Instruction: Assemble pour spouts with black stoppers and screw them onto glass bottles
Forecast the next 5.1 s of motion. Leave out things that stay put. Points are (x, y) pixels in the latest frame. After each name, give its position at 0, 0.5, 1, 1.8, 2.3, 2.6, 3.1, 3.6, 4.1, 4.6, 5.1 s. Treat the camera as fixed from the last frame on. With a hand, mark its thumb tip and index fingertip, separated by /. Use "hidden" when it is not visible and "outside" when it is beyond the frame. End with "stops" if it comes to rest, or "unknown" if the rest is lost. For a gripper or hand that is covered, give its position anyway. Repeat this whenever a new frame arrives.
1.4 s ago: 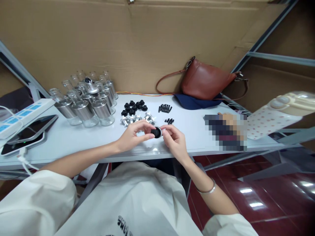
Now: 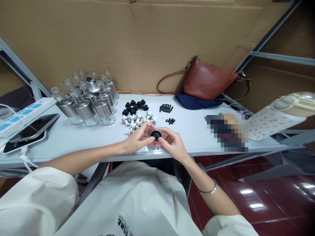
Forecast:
silver pour spout with black stopper: (156, 135) (155, 137) (155, 138) (155, 141) (155, 140) (154, 140) (155, 141) (156, 135) (156, 136) (155, 134) (157, 133)
left hand: (156, 138)/(154, 131) (158, 141)/(155, 133) (158, 142)/(154, 135) (157, 147)/(154, 140) (158, 143)/(155, 137) (158, 144)/(155, 138) (156, 144)/(155, 139) (157, 140)/(159, 131) (157, 140)/(157, 133) (156, 138)/(155, 133) (157, 134)/(152, 132)
right hand: (157, 138)/(153, 131) (155, 139)/(152, 134) (154, 140)/(155, 138) (155, 146)/(157, 141) (154, 141)/(157, 139) (153, 143)/(157, 139) (154, 145)/(157, 140) (157, 137)/(157, 131) (158, 136)/(151, 131) (159, 135)/(151, 130) (157, 138)/(158, 130)

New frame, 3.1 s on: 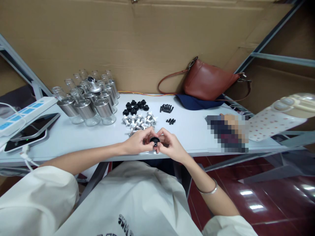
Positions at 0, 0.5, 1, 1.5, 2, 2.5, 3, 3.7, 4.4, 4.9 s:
silver pour spout with black stopper: (155, 141) (156, 135) stops
left hand: (156, 145)/(156, 139) (157, 140)/(159, 131) (157, 140)/(157, 133) (156, 138)/(155, 133) (157, 134)/(153, 132) (157, 134)/(153, 133) (158, 140)/(155, 132) (158, 140)/(157, 131) stops
right hand: (154, 145)/(158, 140) (157, 138)/(157, 131) (158, 136)/(152, 131) (159, 135)/(151, 130) (158, 138)/(159, 130) (158, 134)/(154, 129) (158, 137)/(157, 132) (159, 136)/(163, 126) (170, 121)/(168, 121) (172, 107)/(172, 108)

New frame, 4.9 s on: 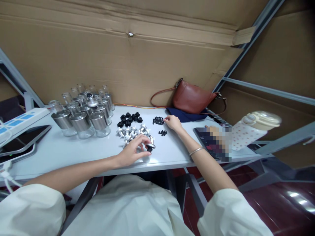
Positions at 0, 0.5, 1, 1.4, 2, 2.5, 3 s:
slim black nozzle piece: (164, 121) (167, 122) (154, 138) (155, 137) (155, 140) stops
left hand: (150, 153)/(151, 145) (149, 151)/(152, 144) (150, 153)/(154, 145) (150, 153)/(158, 147) (151, 156)/(159, 149) stops
right hand: (164, 120)/(164, 121) (168, 118)/(168, 118) (154, 140)/(152, 138) stops

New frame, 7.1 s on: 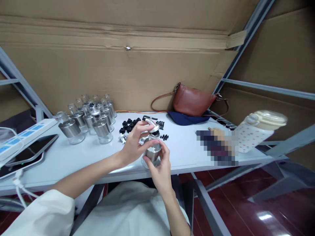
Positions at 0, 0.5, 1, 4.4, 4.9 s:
silver pour spout with black stopper: (154, 128) (153, 130) (154, 134) (78, 115) (78, 115)
slim black nozzle piece: (149, 118) (153, 118) (152, 123) (72, 108) (72, 108)
glass bottle with steel sleeve: (153, 151) (151, 152) (151, 152) (87, 133) (87, 133)
round black stopper: hidden hidden hidden (142, 124) (154, 130)
left hand: (155, 141)/(154, 128) (158, 144)/(154, 131) (158, 139)/(154, 139) unknown
right hand: (146, 155)/(158, 140) (144, 156)/(156, 141) (144, 156)/(156, 140) (141, 124)/(141, 123) (154, 133)/(151, 128)

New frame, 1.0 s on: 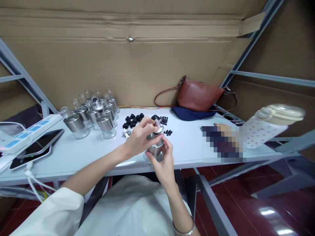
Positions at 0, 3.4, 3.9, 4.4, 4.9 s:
silver pour spout with black stopper: (157, 128) (81, 110) stops
slim black nozzle piece: (156, 117) (75, 104) stops
glass bottle with steel sleeve: (155, 147) (91, 128) stops
round black stopper: hidden (145, 119) (157, 125) (163, 136) (160, 143)
right hand: (148, 151)/(159, 136) (144, 119)/(144, 118) (157, 128)/(155, 123) (165, 139)/(166, 133) (164, 143)/(161, 142)

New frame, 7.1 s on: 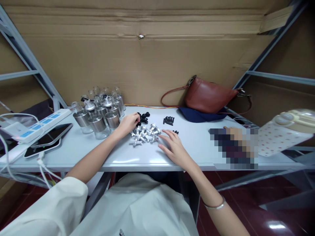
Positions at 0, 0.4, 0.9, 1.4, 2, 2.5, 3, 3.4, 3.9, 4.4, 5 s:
bare silver pour spout: hidden hidden (160, 133) (164, 134) (158, 137) (160, 141) (159, 140) (163, 141) stops
small black plug: hidden hidden hidden hidden hidden (176, 136) (175, 138) (173, 136) (171, 140) stops
left hand: (136, 121)/(139, 123) (137, 121)/(140, 121) (152, 126)/(153, 123) (160, 140)/(160, 133) (160, 137)/(161, 136) (164, 144)/(165, 143) (161, 142)/(164, 140) (166, 149)/(164, 142) stops
right hand: (159, 145)/(157, 137) (158, 145)/(156, 135) (163, 144)/(159, 135) (170, 143)/(166, 133) (178, 132)/(176, 131) (177, 137)/(174, 135) (177, 138)/(176, 138) (175, 138)/(174, 137) (171, 141)/(170, 141) stops

